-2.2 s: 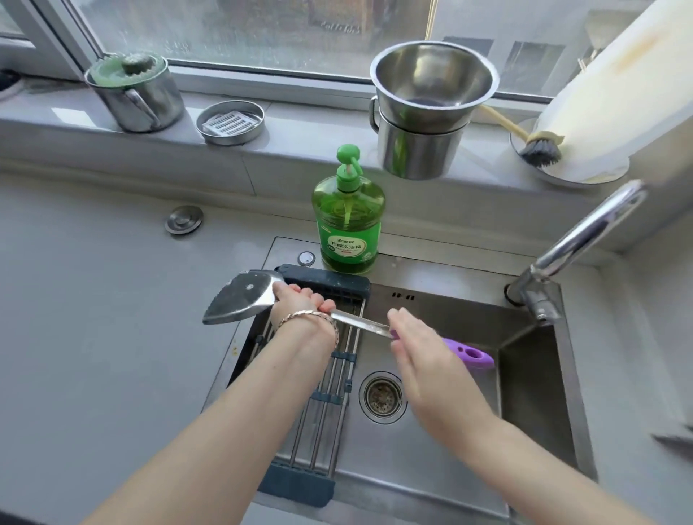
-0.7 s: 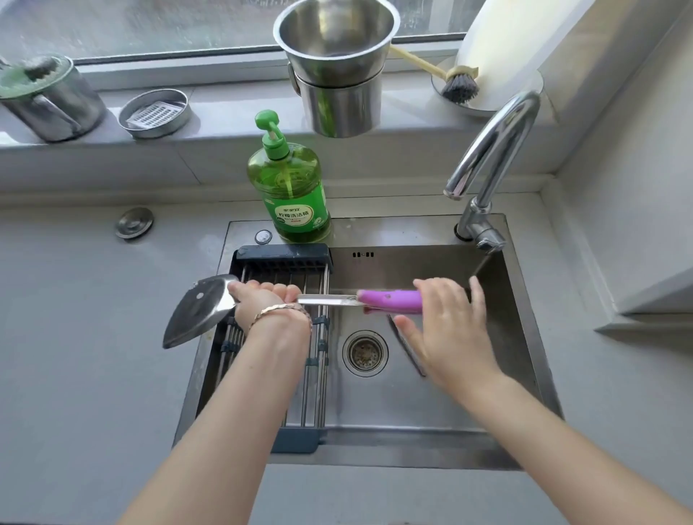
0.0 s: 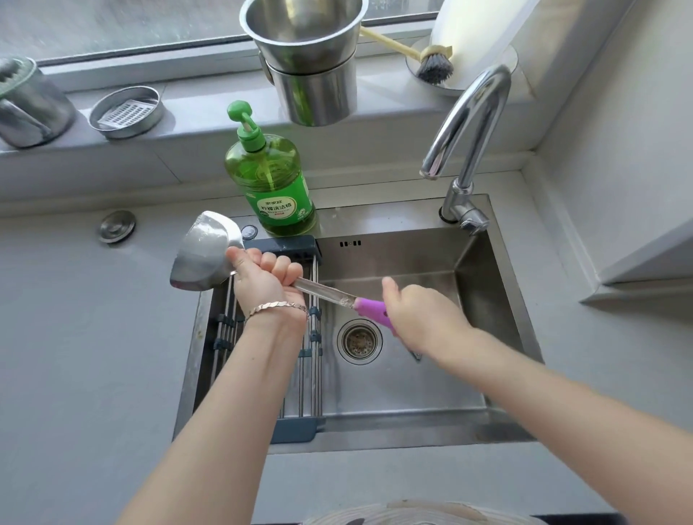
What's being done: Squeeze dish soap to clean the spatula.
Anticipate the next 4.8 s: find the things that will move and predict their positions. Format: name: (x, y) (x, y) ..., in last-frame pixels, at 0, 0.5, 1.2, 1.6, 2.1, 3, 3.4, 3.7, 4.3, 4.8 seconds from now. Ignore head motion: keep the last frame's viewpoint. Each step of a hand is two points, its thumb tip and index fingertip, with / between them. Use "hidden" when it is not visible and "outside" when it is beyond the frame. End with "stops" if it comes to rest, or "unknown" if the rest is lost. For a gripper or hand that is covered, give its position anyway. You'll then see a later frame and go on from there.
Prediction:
metal spatula with purple handle: (309, 287) (305, 294) (294, 293) (290, 296) (292, 298) (302, 309) (294, 309) (305, 306) (329, 319) (323, 316)
left hand: (232, 244)/(261, 263) (269, 249)/(270, 274) (214, 250)/(242, 292) (206, 261)/(237, 299) (210, 270)/(239, 303) (224, 282)/(255, 311) (219, 290)/(247, 304) (235, 341)/(247, 349) (309, 334)/(301, 286) (273, 296)/(277, 305)
right hand: (384, 288)/(385, 306) (374, 286)/(415, 336) (392, 298)/(393, 298) (388, 304)/(403, 297) (401, 276)/(400, 304) (343, 329)/(366, 290) (358, 322)/(381, 281) (362, 323)/(386, 277) (370, 300)/(381, 308) (411, 283)/(439, 324)

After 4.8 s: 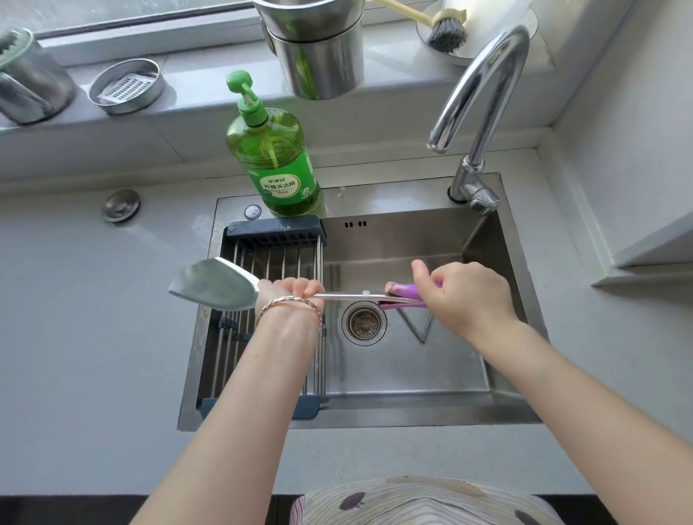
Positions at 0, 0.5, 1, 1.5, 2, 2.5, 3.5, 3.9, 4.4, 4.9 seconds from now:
metal spatula with purple handle: (325, 296) (292, 268) (283, 299) (284, 267) (283, 259) (286, 252) (290, 242) (297, 244) (340, 252) (341, 270)
left hand: (275, 275)/(278, 283) (316, 246)/(327, 255) (289, 335)/(295, 334) (266, 261)/(246, 261) (271, 254)/(248, 257) (276, 254)/(250, 260) (280, 245)/(254, 252) (279, 260)/(262, 264) (311, 278)/(298, 290) (311, 266)/(302, 280)
right hand: (415, 263)/(443, 305) (374, 274)/(382, 324) (389, 272)/(387, 293) (287, 128)/(291, 158) (243, 92)/(236, 102) (247, 95)/(238, 99) (229, 77)/(238, 100) (284, 184)/(273, 203) (328, 261)/(340, 224) (311, 317)/(327, 261)

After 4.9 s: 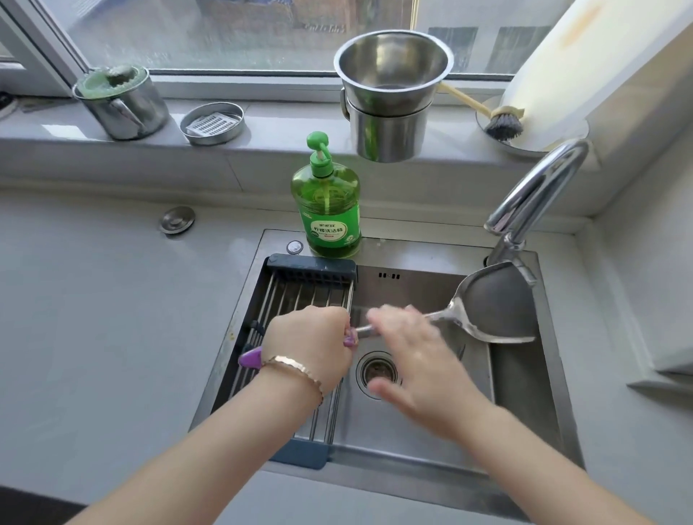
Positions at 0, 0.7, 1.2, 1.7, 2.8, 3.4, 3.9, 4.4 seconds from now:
metal spatula with purple handle: (384, 326) (394, 333) (399, 345) (390, 358) (325, 302) (314, 288) (312, 283) (315, 292)
left hand: (357, 317)/(345, 327) (364, 339)/(346, 348) (387, 395)/(363, 393) (376, 395)/(354, 396) (345, 306)/(303, 305) (334, 291)/(295, 290) (331, 286)/(292, 285) (337, 294)/(293, 293)
right hand: (356, 369)/(370, 313) (390, 354)/(410, 289) (388, 361)/(402, 323) (376, 396)/(396, 343) (366, 188)/(373, 220) (303, 140)/(309, 145) (304, 141)/(312, 157) (400, 221)/(376, 239)

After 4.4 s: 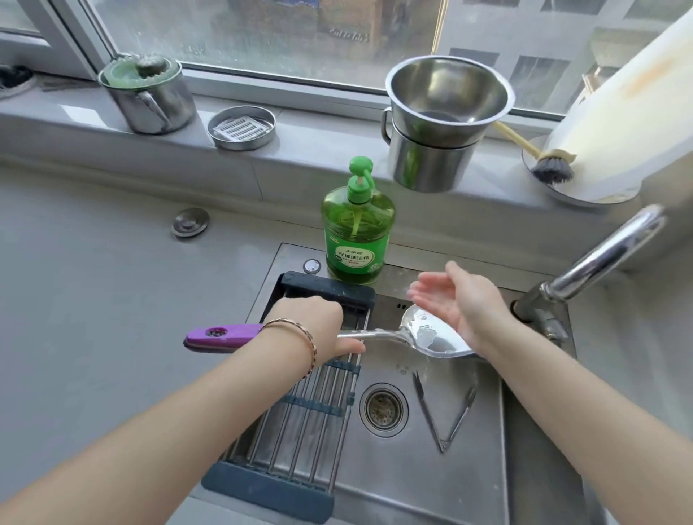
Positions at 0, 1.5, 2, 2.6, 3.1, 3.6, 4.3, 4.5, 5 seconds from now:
metal spatula with purple handle: (344, 334) (377, 407) (391, 434) (397, 450) (390, 434) (421, 429) (412, 452) (412, 445) (410, 456)
left hand: (367, 339)/(320, 334) (411, 420)/(364, 421) (425, 451)/(376, 448) (415, 492)/(369, 475) (430, 477)/(374, 442) (453, 454)/(400, 450) (439, 464)/(399, 476) (432, 445)/(425, 464) (419, 444)/(430, 462)
right hand: (444, 265)/(417, 282) (461, 517)/(461, 412) (499, 431)/(499, 376) (517, 488)/(549, 492) (491, 457)/(538, 471) (503, 423)/(498, 425) (525, 438)/(517, 438) (524, 456)/(513, 454) (519, 473)/(509, 472)

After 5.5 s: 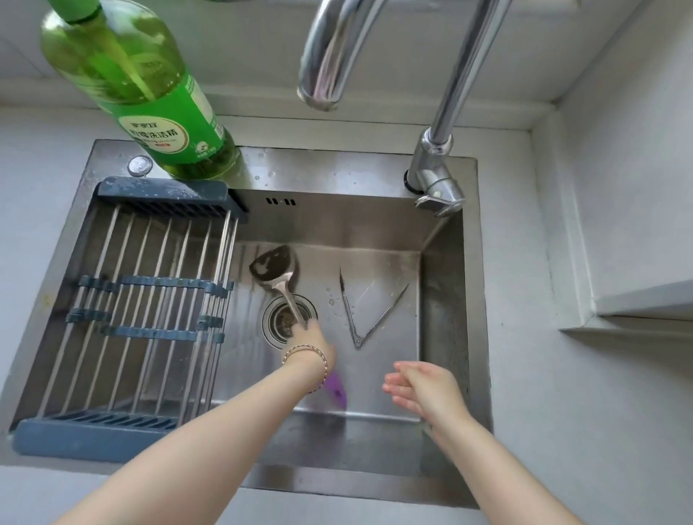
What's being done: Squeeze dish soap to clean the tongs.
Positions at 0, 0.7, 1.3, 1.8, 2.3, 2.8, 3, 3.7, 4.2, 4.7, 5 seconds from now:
metal spatula with purple handle: (301, 323) (310, 339) stops
metal tongs: (366, 312) (359, 316) (209, 256) (130, 191) (134, 181) (108, 185) (103, 199) (185, 245) (205, 295) (206, 310) (211, 322)
left hand: (323, 343)/(313, 325) (360, 333)/(354, 322) (186, 246)/(157, 265) (86, 189)/(67, 217) (92, 174)/(60, 200) (71, 179)/(47, 204) (73, 199)/(47, 218) (133, 307)/(88, 319) (189, 338)/(155, 353) (159, 325)/(109, 389) (172, 342)/(126, 393)
right hand: (397, 367)/(388, 366) (408, 347)/(397, 344) (319, 242)/(312, 248) outside/(2, 2) outside outside (52, 25)/(2, 64) outside/(85, 273) outside/(172, 232) (107, 389)/(272, 191) (134, 389)/(273, 207)

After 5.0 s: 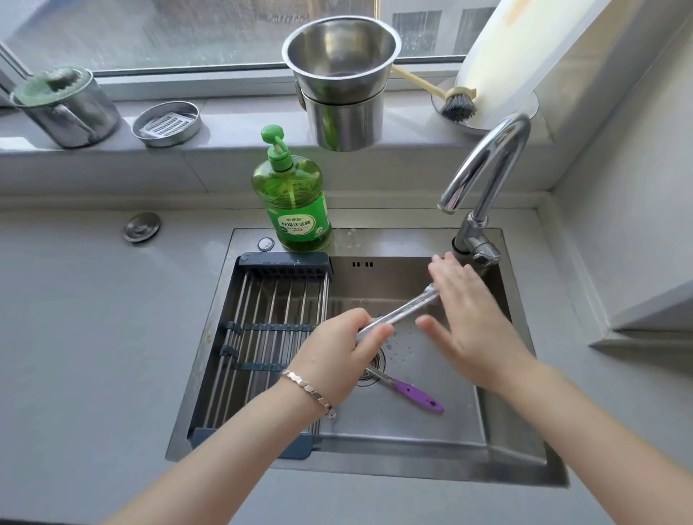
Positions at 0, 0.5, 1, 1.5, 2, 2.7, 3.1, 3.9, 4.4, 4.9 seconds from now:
metal tongs: (388, 320) (404, 329) (405, 338) (413, 330) (416, 322) (402, 329) (385, 330) (406, 327) (375, 340) (391, 336)
left hand: (388, 323)/(371, 346) (399, 337)/(381, 359) (404, 343)/(388, 364) (390, 356)/(398, 353) (388, 336)/(397, 361) (375, 351)/(383, 361) (366, 308)/(368, 324) (397, 371)/(396, 374) (375, 333)/(364, 356) (381, 361)/(359, 358)
right hand: (414, 322)/(421, 259) (445, 272)/(439, 275) (458, 278)/(442, 282) (393, 328)/(407, 309) (389, 327)/(404, 305) (388, 384)/(392, 321) (380, 384)/(388, 322) (391, 407)/(374, 339) (424, 337)/(421, 309) (430, 327)/(429, 336)

